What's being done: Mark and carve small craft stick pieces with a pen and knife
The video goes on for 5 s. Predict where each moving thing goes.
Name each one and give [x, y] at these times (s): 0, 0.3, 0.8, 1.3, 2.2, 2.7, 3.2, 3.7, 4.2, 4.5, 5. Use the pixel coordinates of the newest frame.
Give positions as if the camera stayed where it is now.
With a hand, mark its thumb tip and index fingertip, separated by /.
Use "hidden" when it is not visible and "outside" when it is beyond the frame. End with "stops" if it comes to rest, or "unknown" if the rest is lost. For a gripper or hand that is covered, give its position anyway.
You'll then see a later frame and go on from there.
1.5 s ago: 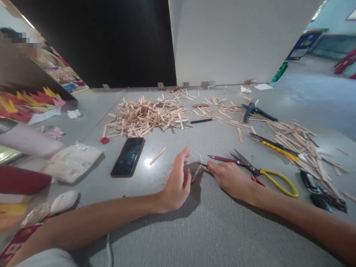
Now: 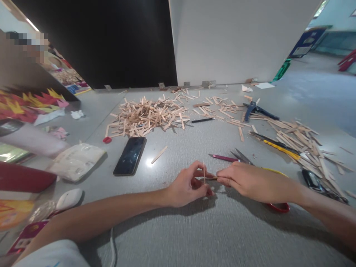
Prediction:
small wooden craft stick: [204, 174] [196, 165] [199, 161] [199, 161] [201, 160] [205, 165] [206, 169] [204, 171] [200, 175] stops
yellow and black pencil: [214, 179] [242, 150] [244, 135] [240, 138] [236, 136] [233, 138] [240, 140] stops
yellow and black utility knife: [279, 147] [279, 147] [279, 147] [279, 147] [279, 147] [279, 147] [286, 148] [262, 135] [245, 147] [236, 144] [247, 118]
left hand: [217, 185]/[203, 178] [210, 173]/[199, 167] [209, 172]/[205, 158] [209, 171]/[206, 160] [207, 171]/[203, 169] [211, 174]/[201, 178] [206, 181]/[207, 185] [203, 183]/[207, 184] [195, 174]/[200, 168] [200, 179]/[201, 169] [206, 185]/[204, 166]
right hand: [217, 180]/[224, 195] [241, 154]/[254, 166] [241, 140]/[240, 143] [241, 142]/[231, 141] [237, 138]/[230, 132] [232, 140]/[227, 139] [263, 143]/[272, 142] [246, 139]/[242, 130] [236, 145]/[237, 135] [228, 148]/[228, 144] [236, 132]/[239, 135]

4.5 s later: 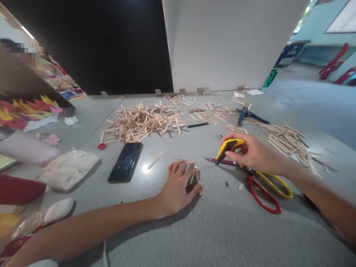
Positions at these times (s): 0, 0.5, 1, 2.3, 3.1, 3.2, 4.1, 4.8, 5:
small wooden craft stick: [197, 179] [199, 181] [199, 181] [202, 187] [202, 185] stops
yellow and black pencil: [234, 144] [234, 144] [229, 141] [226, 169] [222, 162] [222, 161] stops
yellow and black utility knife: [227, 148] [239, 123] [252, 138] stops
left hand: [197, 184]/[198, 173] [203, 190]/[200, 171] [203, 191]/[201, 171] [208, 203]/[205, 175] stops
right hand: [222, 152]/[223, 148] [230, 136]/[233, 139] [231, 140]/[226, 136] [198, 179]/[208, 182] [205, 167]/[213, 173] [205, 166]/[212, 171] [210, 149]/[211, 158] [212, 150]/[215, 169] [214, 149]/[218, 170]

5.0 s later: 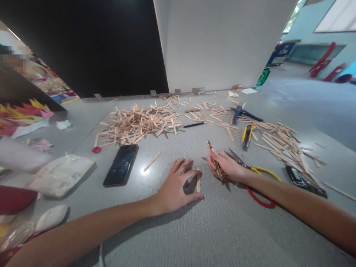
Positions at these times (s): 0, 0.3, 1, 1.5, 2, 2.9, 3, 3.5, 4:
yellow and black pencil: [215, 159] [215, 159] [213, 166] [219, 173] [220, 173] [221, 172] [221, 172] [221, 174] [220, 175]
left hand: [204, 200]/[201, 174] [204, 200]/[201, 174] [205, 200]/[201, 173] [207, 200]/[204, 173] [207, 199]/[205, 171] stops
right hand: [209, 148]/[214, 168] [208, 146]/[212, 168] [196, 172]/[201, 181] [197, 178]/[205, 188] [199, 173]/[208, 185] [199, 176]/[206, 186] [198, 176]/[205, 187] [198, 179]/[204, 188] [198, 179]/[204, 188]

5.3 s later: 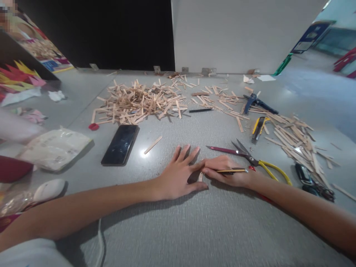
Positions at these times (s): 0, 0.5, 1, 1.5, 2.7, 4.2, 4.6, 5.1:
right hand: [203, 171]/[209, 180] [204, 170]/[212, 181] [203, 166]/[209, 177] [203, 169]/[204, 178] [202, 166]/[206, 177] [202, 169]/[205, 179] [203, 172]/[211, 181] [202, 164]/[207, 177]

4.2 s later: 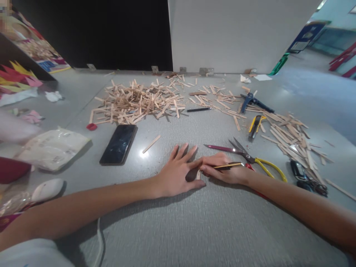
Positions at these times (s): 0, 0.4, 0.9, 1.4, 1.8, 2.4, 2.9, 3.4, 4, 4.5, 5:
small wooden craft stick: [199, 173] [198, 173] [199, 173] [199, 173] [198, 173] [199, 173] [198, 173] [198, 172] [202, 160] [207, 168] [208, 168]
yellow and black pencil: [224, 166] [225, 172] [223, 163] [224, 166] [223, 166] [224, 166] [225, 167] [239, 157] [233, 155] stops
left hand: [206, 187]/[206, 158] [207, 187]/[206, 158] [206, 187]/[207, 158] [206, 187]/[206, 157] [206, 187]/[207, 158] [206, 187]/[205, 157] [204, 186]/[204, 157] [186, 169]/[188, 173] [190, 171]/[196, 185] [199, 188]/[212, 174] [196, 189]/[208, 171]
right hand: [200, 167]/[202, 177] [201, 170]/[208, 179] [199, 162]/[205, 175] [200, 166]/[203, 176] [199, 167]/[205, 177] [199, 166]/[207, 177] [201, 166]/[209, 177] [221, 146]/[212, 159] [209, 146]/[212, 161] [206, 149]/[216, 163] [206, 149]/[216, 164]

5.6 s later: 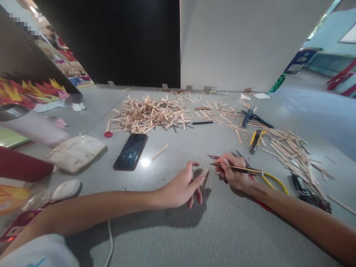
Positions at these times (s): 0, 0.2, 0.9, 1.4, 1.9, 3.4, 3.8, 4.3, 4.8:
small wooden craft stick: [204, 177] [205, 179] [204, 171] [208, 180] [208, 184] [203, 180] [203, 180] [203, 180] [199, 184]
yellow and black pencil: [238, 168] [235, 170] [237, 173] [237, 173] [243, 175] [227, 171] [226, 172] [226, 173] [233, 169]
left hand: [204, 176]/[202, 168] [206, 197]/[200, 169] [200, 177]/[198, 179] [198, 180]/[204, 178] [204, 193]/[215, 184] [205, 193]/[206, 166] [207, 194]/[209, 168] [208, 194]/[209, 173] [198, 175]/[200, 170]
right hand: [220, 157]/[215, 169] [217, 161]/[214, 174] [215, 166]/[215, 180] [215, 166]/[214, 179] [224, 170]/[219, 184] [204, 170]/[213, 181] [204, 172]/[206, 181] [203, 170]/[212, 182] [209, 162]/[215, 177]

